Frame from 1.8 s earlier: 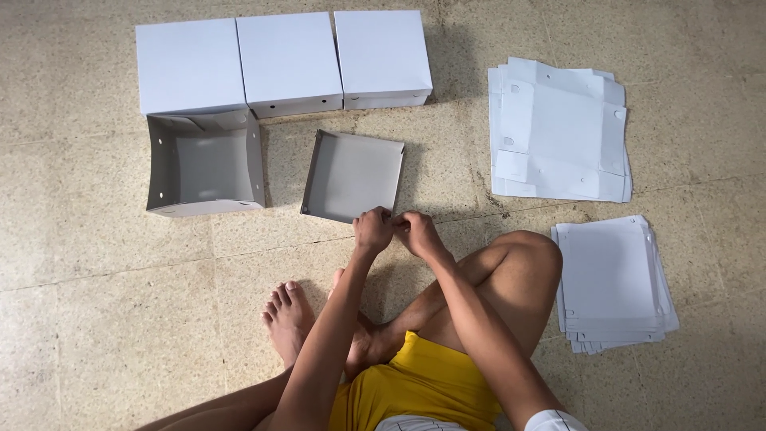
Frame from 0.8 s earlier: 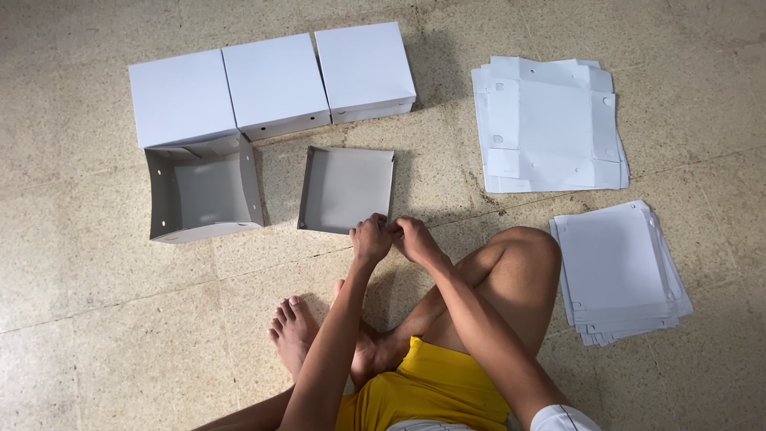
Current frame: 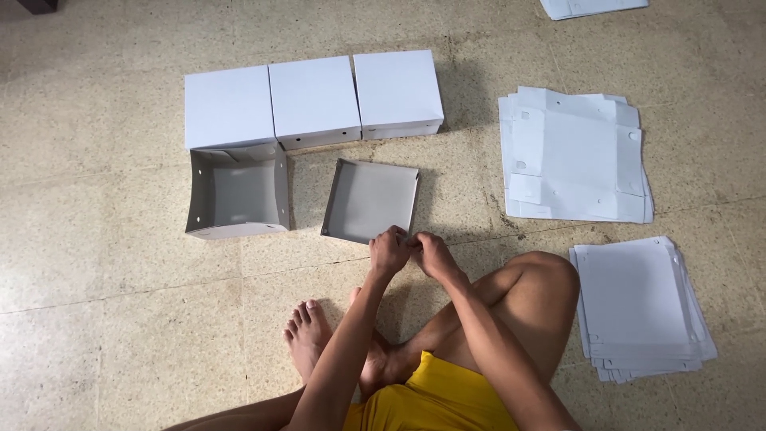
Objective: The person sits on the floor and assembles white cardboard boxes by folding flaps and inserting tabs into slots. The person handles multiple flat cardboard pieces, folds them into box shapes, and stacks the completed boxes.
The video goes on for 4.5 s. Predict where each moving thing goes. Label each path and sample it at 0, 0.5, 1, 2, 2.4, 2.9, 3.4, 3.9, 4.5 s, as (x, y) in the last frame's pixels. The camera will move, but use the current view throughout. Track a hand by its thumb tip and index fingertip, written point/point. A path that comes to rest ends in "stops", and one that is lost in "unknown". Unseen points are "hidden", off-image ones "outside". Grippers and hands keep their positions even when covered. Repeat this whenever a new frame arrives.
shallow white cardboard box lid: (371, 201) (372, 201) (375, 202) (393, 203) (397, 192) (396, 192) (396, 194) (394, 197) (398, 176)
left hand: (401, 243)/(404, 237) (403, 244)/(405, 248) (406, 249)/(407, 250) (407, 261)/(408, 259) (385, 245)/(386, 244) (379, 235)/(368, 219) (372, 236)/(367, 224) (368, 235)/(367, 229) (398, 223)/(400, 205)
right hand: (408, 250)/(406, 247) (409, 251)/(410, 247) (408, 254)/(410, 251) (430, 239)/(438, 224) (445, 232)/(452, 208) (430, 231)/(438, 213) (429, 231)/(436, 218) (429, 227)/(436, 214) (418, 214)/(429, 199)

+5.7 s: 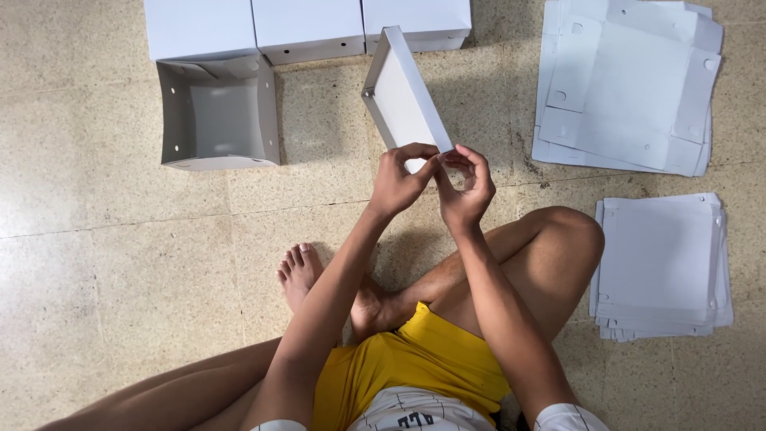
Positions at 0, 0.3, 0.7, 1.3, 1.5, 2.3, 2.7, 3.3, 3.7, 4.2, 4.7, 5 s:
shallow white cardboard box lid: (405, 98) (399, 100) (381, 118) (393, 110) (400, 104) (389, 111) (371, 134) (396, 123) (397, 124) (395, 128) (378, 132) (378, 134)
left hand: (442, 157)/(445, 156) (441, 159)/(447, 152) (442, 160)/(443, 156) (450, 162)/(452, 159) (444, 158)/(450, 154) (442, 166)/(442, 158) (443, 175)/(442, 171) (437, 169)/(444, 166) (438, 175)/(442, 169) (439, 176)/(440, 174) (417, 190)/(415, 188) (371, 188)/(374, 166)
right hand: (435, 161)/(458, 145) (439, 158)/(448, 154) (445, 162)/(444, 154) (456, 163)/(454, 156) (454, 164)/(455, 158) (445, 168)/(445, 165) (446, 170)/(449, 158) (428, 171)/(416, 171) (427, 172)/(420, 178) (421, 176)/(421, 178) (419, 193)/(422, 168) (416, 195)/(416, 189)

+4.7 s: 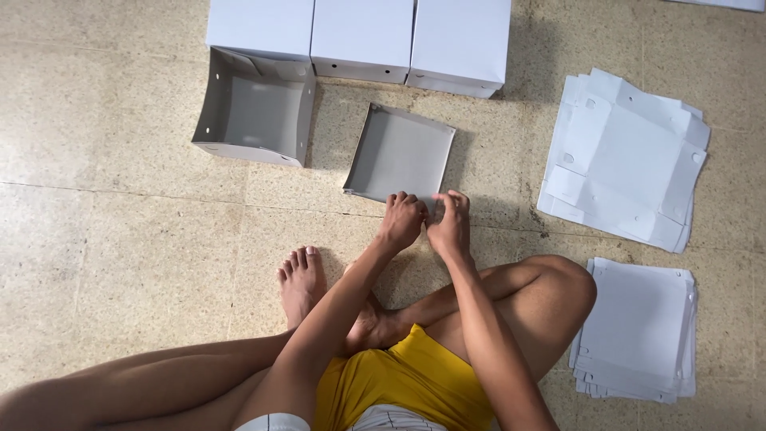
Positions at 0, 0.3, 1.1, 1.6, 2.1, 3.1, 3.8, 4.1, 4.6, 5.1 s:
shallow white cardboard box lid: (401, 157) (401, 158) (404, 156) (425, 151) (457, 180) (423, 166) stops
left hand: (425, 217)/(424, 215) (383, 207)/(390, 187) (357, 194)/(355, 192) (405, 210)/(407, 211) (453, 252)/(457, 246) (439, 229)/(441, 222) (442, 226)/(446, 222) stops
right hand: (429, 220)/(437, 197) (425, 221)/(426, 215) (429, 215)/(430, 210) (440, 203)/(449, 202) (461, 229)/(457, 223) (441, 227)/(441, 223) stops

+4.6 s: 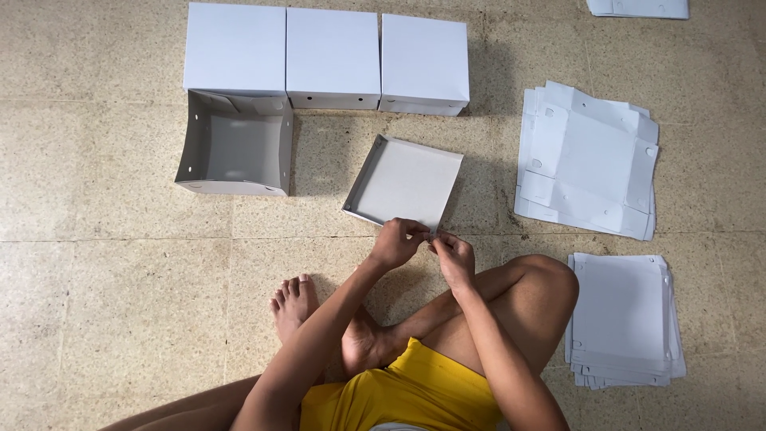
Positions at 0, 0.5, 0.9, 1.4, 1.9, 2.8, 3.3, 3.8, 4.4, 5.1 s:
shallow white cardboard box lid: (405, 184) (403, 184) (398, 184) (391, 184) (392, 182) (410, 176) (432, 176) (420, 171) (411, 160) (404, 165)
left hand: (426, 235)/(431, 233) (428, 234)/(431, 232) (424, 231)/(429, 230) (424, 230)/(430, 224) (424, 230)/(432, 220) (429, 232)/(436, 221) (434, 233)/(432, 231) (396, 211)/(394, 216) (368, 199)/(360, 185) (367, 200)/(362, 190)
right hand: (432, 239)/(428, 240) (431, 236)/(428, 238) (431, 238)/(432, 234) (428, 239)/(429, 229) (430, 236)/(430, 228) (431, 238)/(439, 215) (431, 239)/(446, 214) (466, 197)/(487, 183) (460, 190)/(464, 184) (446, 198)/(451, 186)

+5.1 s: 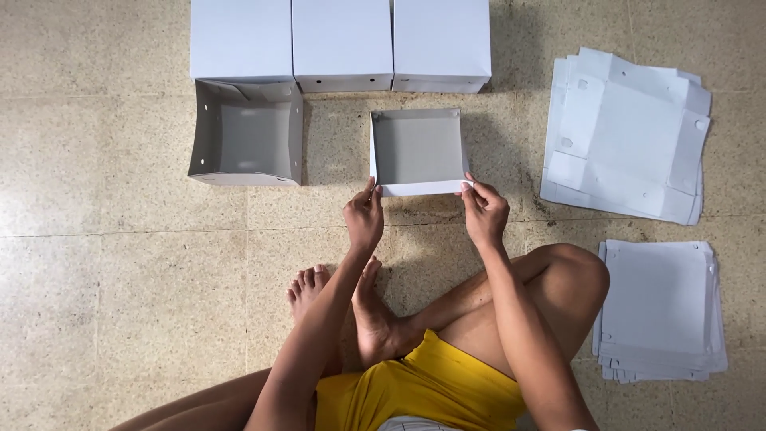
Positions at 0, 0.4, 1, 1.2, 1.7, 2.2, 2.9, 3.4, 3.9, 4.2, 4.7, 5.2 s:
shallow white cardboard box lid: (419, 152) (419, 151) (414, 167) (412, 170) (407, 174) (410, 176) (425, 183) (426, 194) (412, 186) stops
left hand: (380, 190)/(375, 179) (381, 190)/(375, 180) (366, 183)/(367, 190) (361, 186)/(339, 167) (360, 188)/(332, 158) (363, 192)/(339, 160) (361, 193)/(365, 187) (360, 204)/(364, 204) (346, 202)/(351, 203) (356, 207)/(355, 207) (354, 211)/(355, 209) (361, 213)/(359, 210)
right hand: (464, 186)/(470, 173) (465, 189)/(469, 175) (465, 197)/(469, 184) (460, 207)/(465, 189) (461, 210)/(463, 187) (466, 203)/(467, 180) (490, 184)/(484, 175) (490, 183)/(482, 179) (438, 209)/(467, 184) (434, 214)/(451, 196) (438, 224)/(448, 213) (441, 229)/(456, 202)

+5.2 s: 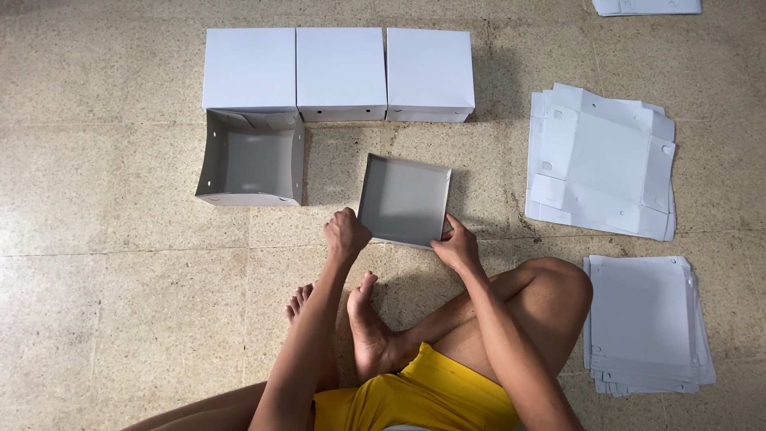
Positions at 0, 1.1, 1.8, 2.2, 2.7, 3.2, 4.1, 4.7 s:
right hand: (433, 244)/(447, 219) (438, 245)/(440, 255) stops

